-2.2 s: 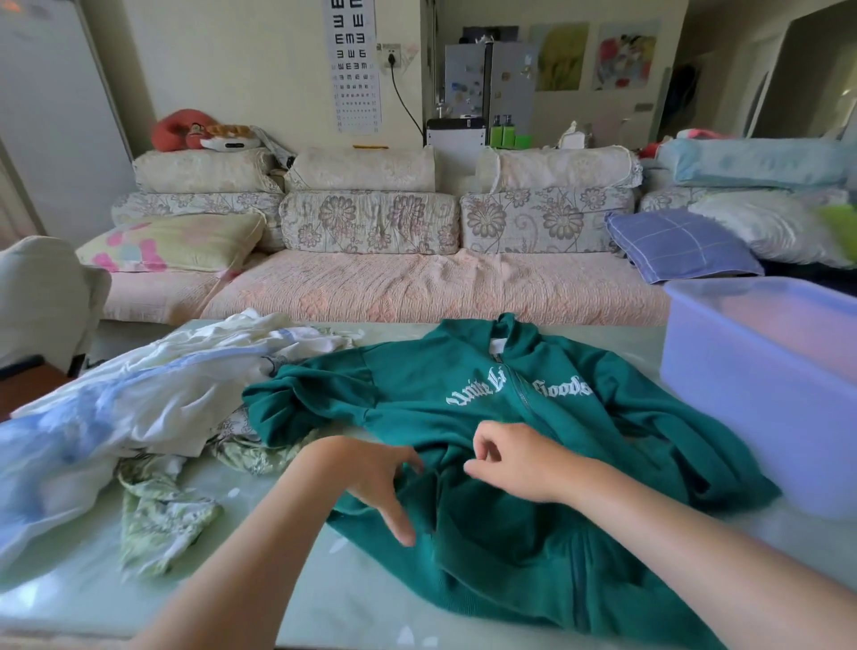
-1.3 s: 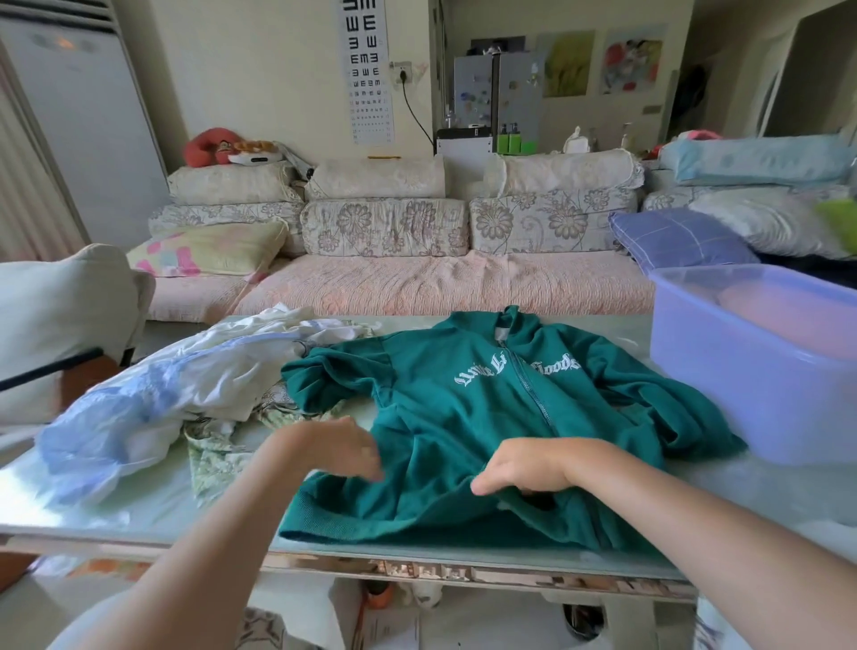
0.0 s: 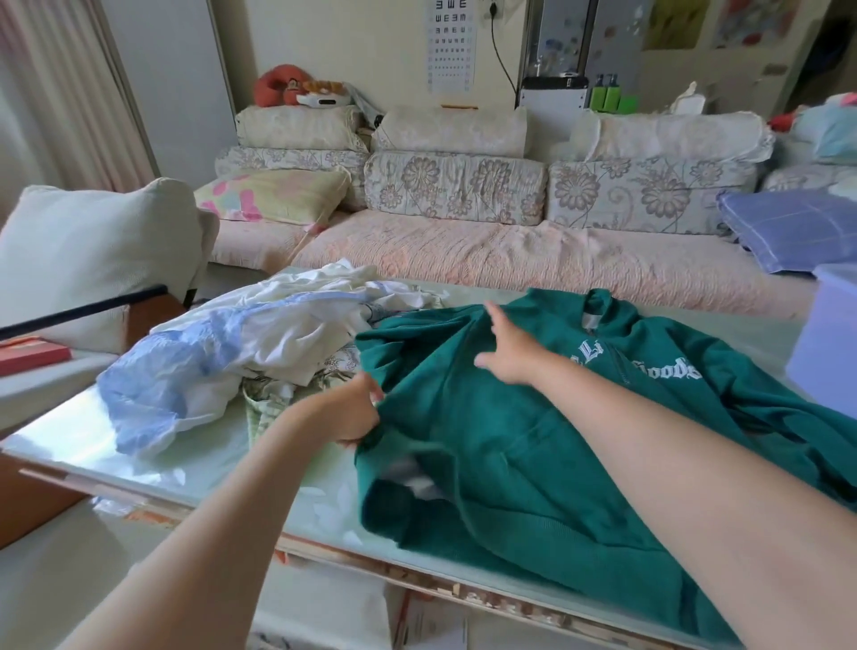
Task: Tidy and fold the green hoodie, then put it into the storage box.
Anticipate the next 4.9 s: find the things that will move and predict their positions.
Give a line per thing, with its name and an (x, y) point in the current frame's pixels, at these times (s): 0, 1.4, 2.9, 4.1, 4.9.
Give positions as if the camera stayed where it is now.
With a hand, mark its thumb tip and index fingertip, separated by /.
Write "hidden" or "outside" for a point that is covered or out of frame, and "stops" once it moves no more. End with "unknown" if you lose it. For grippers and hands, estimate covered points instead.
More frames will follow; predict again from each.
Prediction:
green zip-up hoodie: (589, 429) (611, 449) (664, 474) (585, 414) (556, 397)
left hand: (371, 411)/(380, 402) (589, 506)/(573, 485) (710, 614)/(690, 623) (510, 313)/(514, 315) (517, 298)/(522, 283)
right hand: (479, 356)/(487, 309) (722, 493)/(724, 482) (853, 648)/outside (642, 325)/(602, 312) (578, 323)/(583, 291)

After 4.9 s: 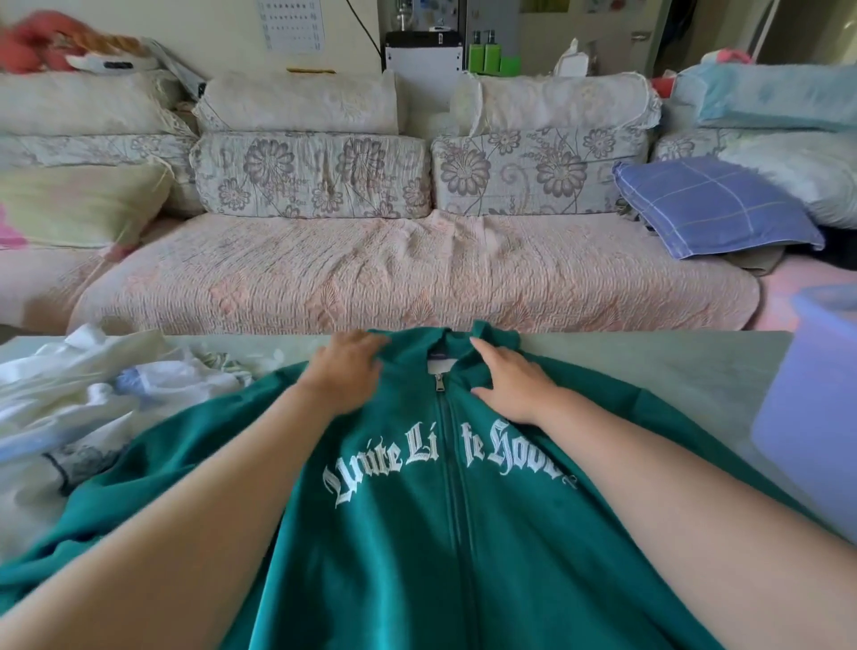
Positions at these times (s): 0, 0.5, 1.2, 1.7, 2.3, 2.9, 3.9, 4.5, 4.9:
green zip-up hoodie: (449, 523) (447, 509) (449, 490) (445, 541) outside outside outside outside outside
left hand: (373, 367)/(382, 336) (376, 320)/(370, 331) (364, 329)/(355, 327) (304, 455)/(338, 440) (339, 464)/(342, 366) (446, 543)/(419, 456) (360, 570)/(359, 534) outside/(426, 615) (353, 591)/(396, 542)
right hand: (470, 390)/(472, 335) (512, 325)/(513, 326) (503, 293)/(493, 283) (539, 431)/(503, 419) (545, 602)/(506, 577) outside outside/(545, 628) (552, 642)/(565, 643) (569, 560)/(560, 558)

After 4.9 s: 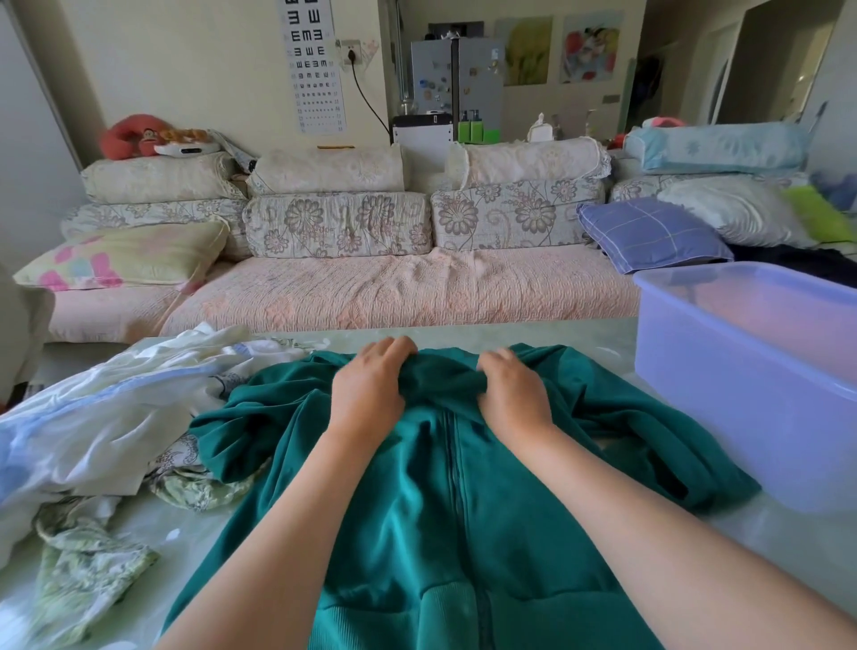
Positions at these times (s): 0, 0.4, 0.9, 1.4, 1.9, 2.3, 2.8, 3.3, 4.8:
green zip-up hoodie: (449, 476) (455, 483) (453, 480) (455, 477) (452, 452) (455, 458) (449, 456) (448, 460) (408, 482)
left hand: (391, 385)/(408, 357) (420, 452)/(422, 471) (434, 419)/(424, 414) (381, 379)/(382, 359) (382, 328)/(363, 307) (437, 391)/(432, 366) (430, 456)/(436, 395) (436, 456)/(434, 441) (224, 441)/(200, 442)
right hand: (492, 390)/(484, 382) (502, 410)/(485, 420) (461, 413)/(473, 421) (488, 367)/(487, 343) (484, 323)/(490, 306) (450, 377)/(460, 356) (464, 436)/(439, 391) (466, 426)/(460, 422) (269, 425)/(240, 386)

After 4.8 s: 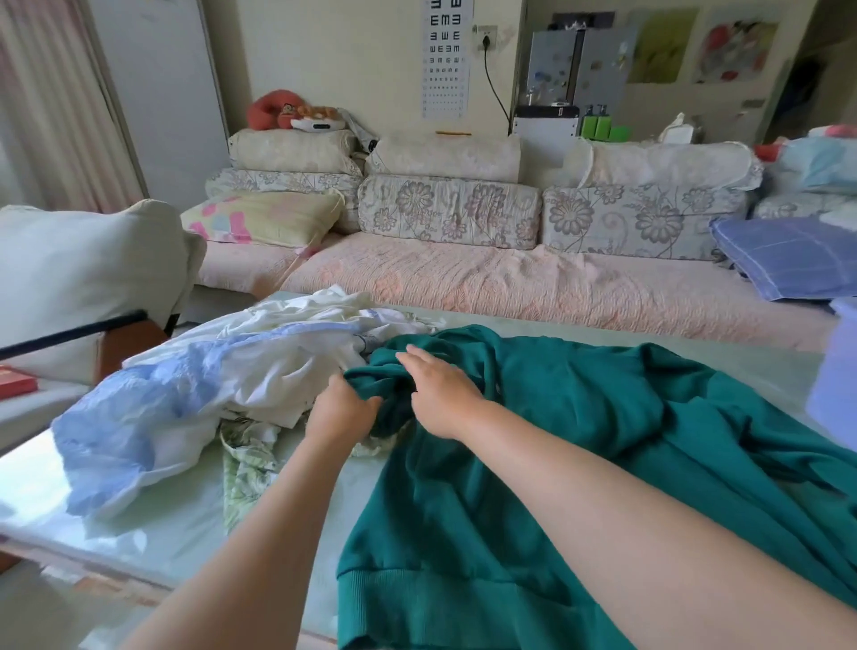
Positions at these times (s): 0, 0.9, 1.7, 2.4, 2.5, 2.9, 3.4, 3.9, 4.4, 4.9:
green zip-up hoodie: (556, 476) (594, 475) (600, 483) (603, 496) (604, 496) (579, 494) (551, 474) (570, 477) (597, 487) (600, 474)
left hand: (378, 397)/(353, 393) (540, 377)/(563, 366) (459, 395)/(497, 386) (476, 409)/(494, 412) (459, 425)/(482, 418) (440, 406)/(436, 387) (428, 388)/(422, 395) (407, 371)/(395, 357) (502, 388)/(501, 374) (549, 411)/(531, 373)
right hand: (424, 391)/(399, 348) (559, 352)/(577, 321) (622, 422)/(615, 398) (613, 416)/(579, 381) (604, 436)/(560, 420) (495, 373)/(475, 365) (464, 315)/(467, 327) (481, 360)/(478, 345) (575, 408)/(583, 407) (666, 387)/(679, 354)

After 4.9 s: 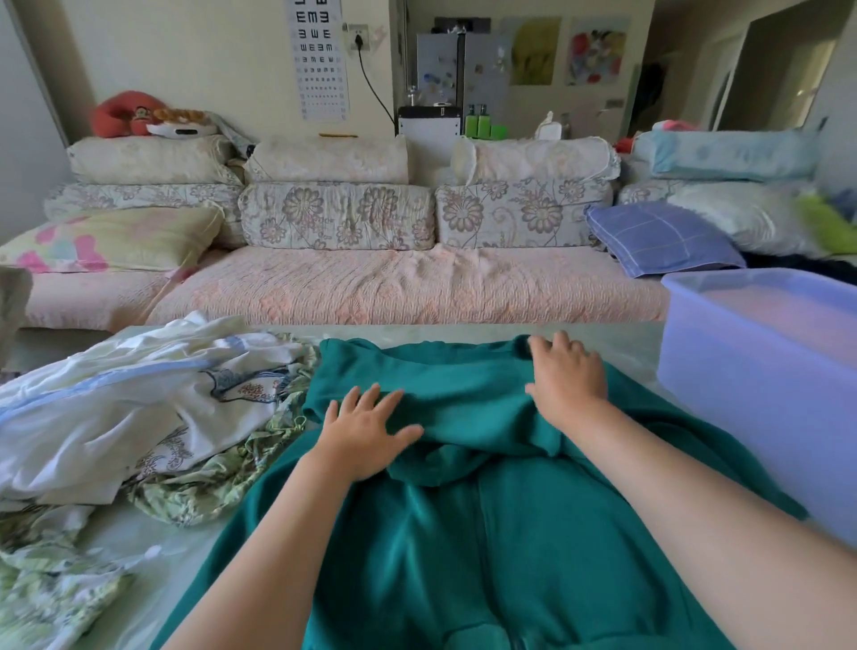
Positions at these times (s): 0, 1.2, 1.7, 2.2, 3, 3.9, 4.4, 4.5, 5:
green zip-up hoodie: (475, 482) (478, 498) (462, 512) (453, 523) (441, 526) (457, 574) (469, 542) (471, 532) (465, 510)
left hand: (417, 426)/(401, 387) (300, 453)/(323, 409) (214, 484)/(220, 476) (225, 476)/(254, 469) (259, 496)/(249, 489) outside (403, 507)/(427, 500) (438, 466)/(461, 457) (551, 428)/(551, 393)
right hand: (531, 381)/(540, 346) (422, 477)/(411, 429) (355, 568)/(334, 476) (355, 508)/(346, 461) (353, 536)/(326, 508) outside (512, 518)/(494, 456) (525, 481)/(522, 428) (634, 425)/(611, 408)

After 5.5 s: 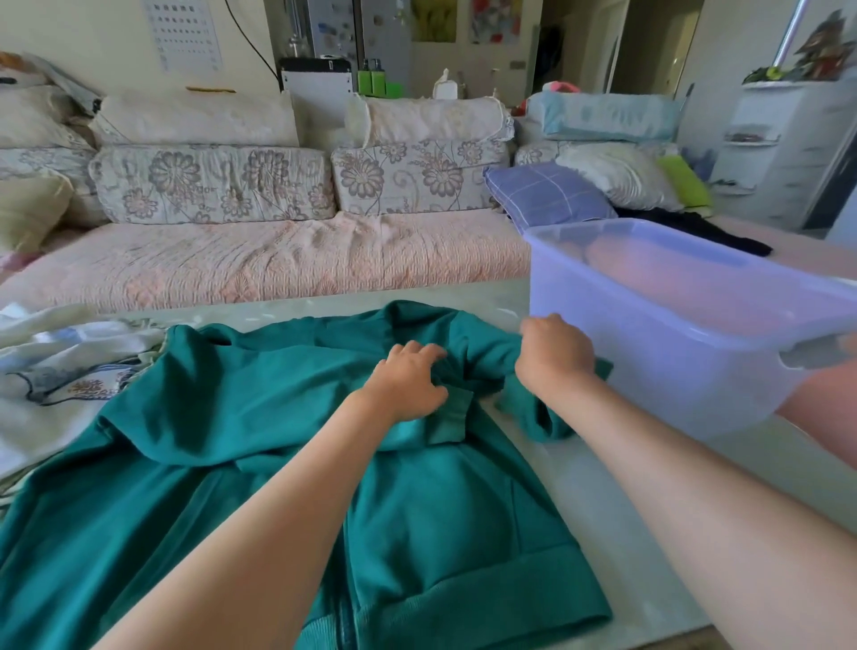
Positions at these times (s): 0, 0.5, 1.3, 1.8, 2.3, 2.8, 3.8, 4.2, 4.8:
green zip-up hoodie: (328, 469) (328, 469) (327, 472) (330, 469) (330, 456) (331, 440) (333, 444) (331, 453) (322, 468)
left hand: (444, 385)/(445, 349) (312, 329)/(319, 332) (155, 395)/(139, 375) (296, 384)/(297, 372) (378, 327)/(383, 320) (362, 317)/(378, 314) (419, 293)/(416, 293) (375, 346)/(373, 314) (239, 419)/(213, 432)
right hand: (544, 352)/(534, 345) (412, 368)/(391, 303) (409, 390)/(382, 367) (432, 374)/(391, 364) (461, 398)/(449, 389) (478, 390)/(465, 381) (474, 392)/(433, 342) (469, 404)/(429, 361) (377, 437)/(332, 388)

